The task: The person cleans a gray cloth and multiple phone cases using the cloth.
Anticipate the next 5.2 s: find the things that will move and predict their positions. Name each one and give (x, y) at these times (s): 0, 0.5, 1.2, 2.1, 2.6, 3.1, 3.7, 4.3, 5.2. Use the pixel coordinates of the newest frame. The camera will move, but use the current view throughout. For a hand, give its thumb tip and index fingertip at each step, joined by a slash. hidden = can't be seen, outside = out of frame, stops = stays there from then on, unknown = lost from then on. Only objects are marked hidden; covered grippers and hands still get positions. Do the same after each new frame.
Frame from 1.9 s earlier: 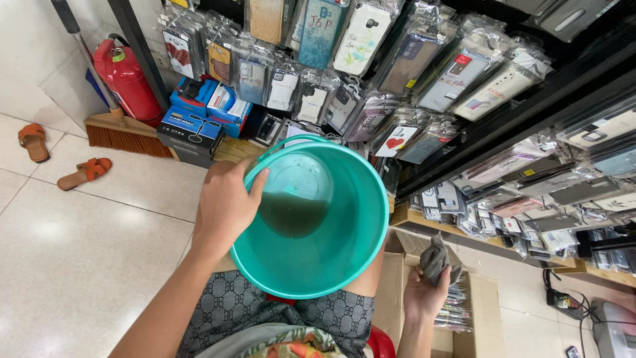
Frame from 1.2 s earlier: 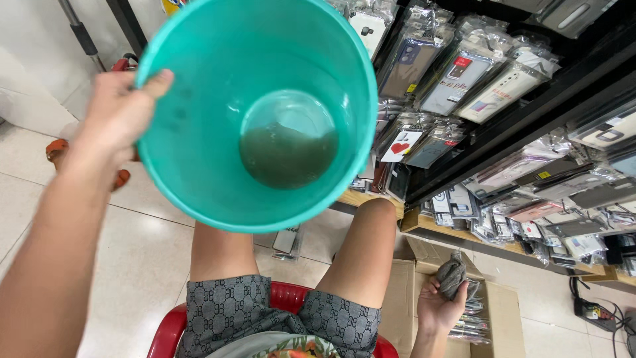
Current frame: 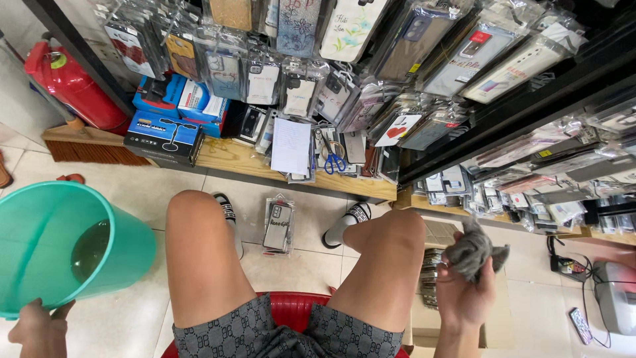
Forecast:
teal plastic bucket: (70, 249) (76, 263) (73, 252) stops
gray cloth: (472, 252) (362, 158) (305, 155) (331, 162) (331, 172) (345, 179) (300, 150) (312, 149) (304, 141)
left hand: (39, 297)/(26, 316) (80, 307)/(58, 315) (107, 183)/(72, 179) (318, 176)/(310, 166) (319, 189)/(308, 177) (327, 182)/(329, 179) (296, 151)/(285, 127) (285, 134)/(276, 119) (261, 125)/(250, 115)
right hand: (486, 258)/(474, 233) (371, 160)/(363, 152) (327, 148)/(314, 145) (368, 140)/(350, 148) (356, 131)/(347, 145) (390, 170)/(356, 145) (332, 134)/(298, 152) (363, 131)/(350, 132) (367, 138)/(366, 133)

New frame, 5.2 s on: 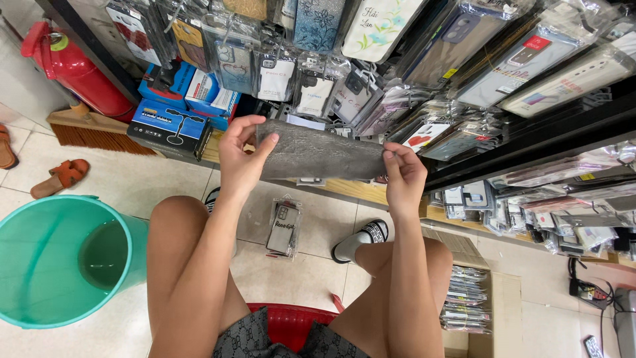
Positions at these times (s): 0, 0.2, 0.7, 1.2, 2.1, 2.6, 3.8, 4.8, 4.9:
gray cloth: (320, 154) (322, 158) (317, 154) (334, 148) (329, 149) (321, 147) (306, 147) (334, 157) (338, 165)
left hand: (274, 135)/(262, 123) (268, 132)/(264, 121) (254, 121)/(243, 108) (252, 141)/(247, 122) (270, 130)/(253, 120) (262, 124)/(247, 117) (250, 120)/(237, 119) (277, 137)/(251, 104) (279, 141)/(255, 103)
right hand: (390, 154)/(389, 148) (388, 155)/(387, 145) (381, 161)/(382, 149) (406, 151)/(402, 154) (403, 154)/(397, 156) (389, 152)/(385, 155) (370, 161)/(372, 149) (405, 164)/(414, 154) (415, 162)/(419, 154)

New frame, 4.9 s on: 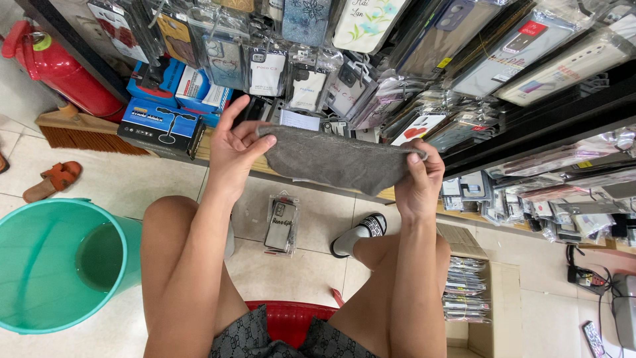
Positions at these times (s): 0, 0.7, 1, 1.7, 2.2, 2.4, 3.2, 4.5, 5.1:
gray cloth: (333, 160) (321, 170) (314, 166) (309, 180) (324, 171) (339, 184) (318, 167) (393, 163) (392, 165)
left hand: (272, 138)/(245, 100) (306, 159)/(295, 141) (313, 162)/(308, 142) (309, 153)/(309, 135) (307, 152)/(301, 126) (330, 190)/(320, 139) (332, 205)/(348, 173) (288, 232)/(264, 223) (277, 238)/(253, 231)
right hand: (411, 155)/(415, 147) (331, 158)/(337, 161) (318, 164)/(323, 152) (321, 171)/(331, 141) (343, 163)/(344, 160) (357, 154)/(356, 152) (350, 153)/(316, 148) (450, 169)/(400, 136) (454, 180)/(413, 148)

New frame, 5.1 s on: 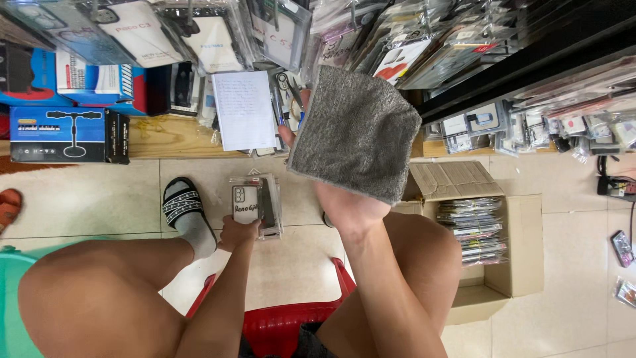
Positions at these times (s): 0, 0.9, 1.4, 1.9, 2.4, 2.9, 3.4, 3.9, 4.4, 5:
gray cloth: (355, 134) (283, 153) (226, 183) (284, 131) (266, 173) (242, 164) (310, 116) (318, 154) (283, 169) (328, 148)
bagged clear phone case marked Reno 6: (245, 203) (186, 155) (191, 166) (219, 221) (164, 164) (202, 223) (248, 222) (202, 197) (143, 204) (145, 209)
left hand: (259, 220)/(232, 217) (218, 160)/(212, 117) (217, 161)/(222, 121) (266, 196)/(278, 149) (189, 148)/(201, 104) (236, 166)/(263, 127) (300, 216)/(295, 161) (242, 164)/(234, 150) (258, 177)/(228, 111) (252, 179)/(231, 113)
right hand: (443, 144)/(383, 100) (298, 147)/(280, 126) (218, 206)/(223, 130) (276, 129)/(277, 90) (281, 180)/(259, 114) (240, 179)/(252, 109) (317, 116)/(302, 91) (369, 118)/(303, 103) (310, 137)/(249, 125) (376, 125)/(331, 93)

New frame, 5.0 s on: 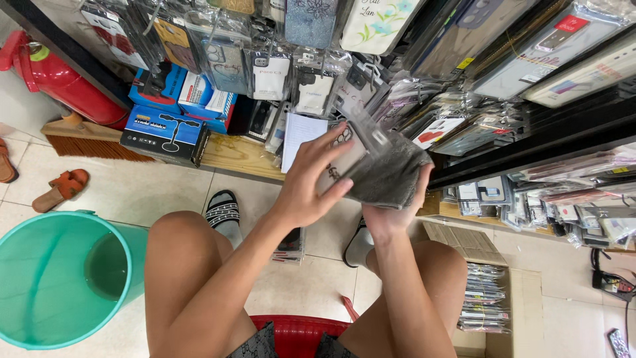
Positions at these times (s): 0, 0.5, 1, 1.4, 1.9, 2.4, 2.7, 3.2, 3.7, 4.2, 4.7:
gray cloth: (391, 174) (377, 190) (360, 173) (307, 194) (356, 153) (389, 161) (323, 187) (325, 179) (364, 161) (346, 163) (375, 153)
bagged clear phone case marked Reno 6: (343, 156) (356, 163) (304, 146) (317, 150) (337, 216) (325, 174) (326, 142) (320, 194) (336, 211) (325, 210) (319, 190)
left hand: (349, 177)/(343, 132) (351, 187)/(370, 162) (298, 128)/(302, 120) (294, 143)/(319, 137) (346, 184)/(354, 181) (329, 158)/(322, 141) (312, 130)/(321, 132) (320, 147)/(349, 146) (361, 193)/(366, 173) (342, 181)/(352, 164) (316, 184)/(328, 165)
right hand: (434, 161)/(398, 137) (413, 162)/(369, 145) (411, 162)/(370, 138) (308, 202)/(307, 156) (357, 157)/(356, 130) (440, 151)/(406, 130) (350, 188)/(320, 189) (331, 178)/(332, 137) (363, 161)/(369, 133) (351, 159)/(351, 140) (397, 142)/(370, 141)

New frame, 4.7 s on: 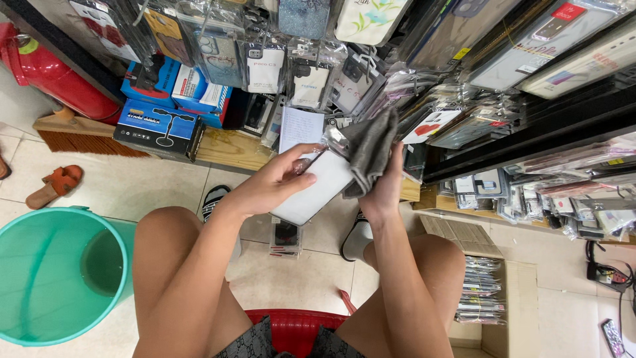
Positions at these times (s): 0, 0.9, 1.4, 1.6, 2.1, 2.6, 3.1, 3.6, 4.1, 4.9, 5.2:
gray cloth: (370, 147) (342, 162) (342, 161) (347, 161) (342, 161) (336, 160) (334, 161) (340, 161) (351, 161) (333, 166) (307, 178)
bagged clear phone case marked Reno 6: (314, 185) (296, 195) (298, 195) (303, 200) (305, 199) (298, 197) (290, 191) (292, 189) (291, 172) (301, 137) (305, 141)
left hand: (310, 179)/(322, 160) (315, 177)/(305, 173) (319, 173)/(309, 171) (323, 179)/(314, 176) (321, 170)/(324, 165) (313, 157)/(316, 154) (301, 149)/(304, 146) (308, 148)/(308, 145) (265, 114)/(274, 120) (316, 140)/(294, 113) (292, 132)/(312, 133)
right hand: (392, 136)/(365, 135) (324, 159)/(335, 159) (321, 159)/(330, 160) (329, 155)/(338, 164) (329, 161)/(335, 164) (324, 160)/(330, 164) (323, 160)/(337, 180) (330, 157)/(337, 175) (371, 139)/(365, 152) (318, 170)/(310, 178) (301, 193)/(298, 161)

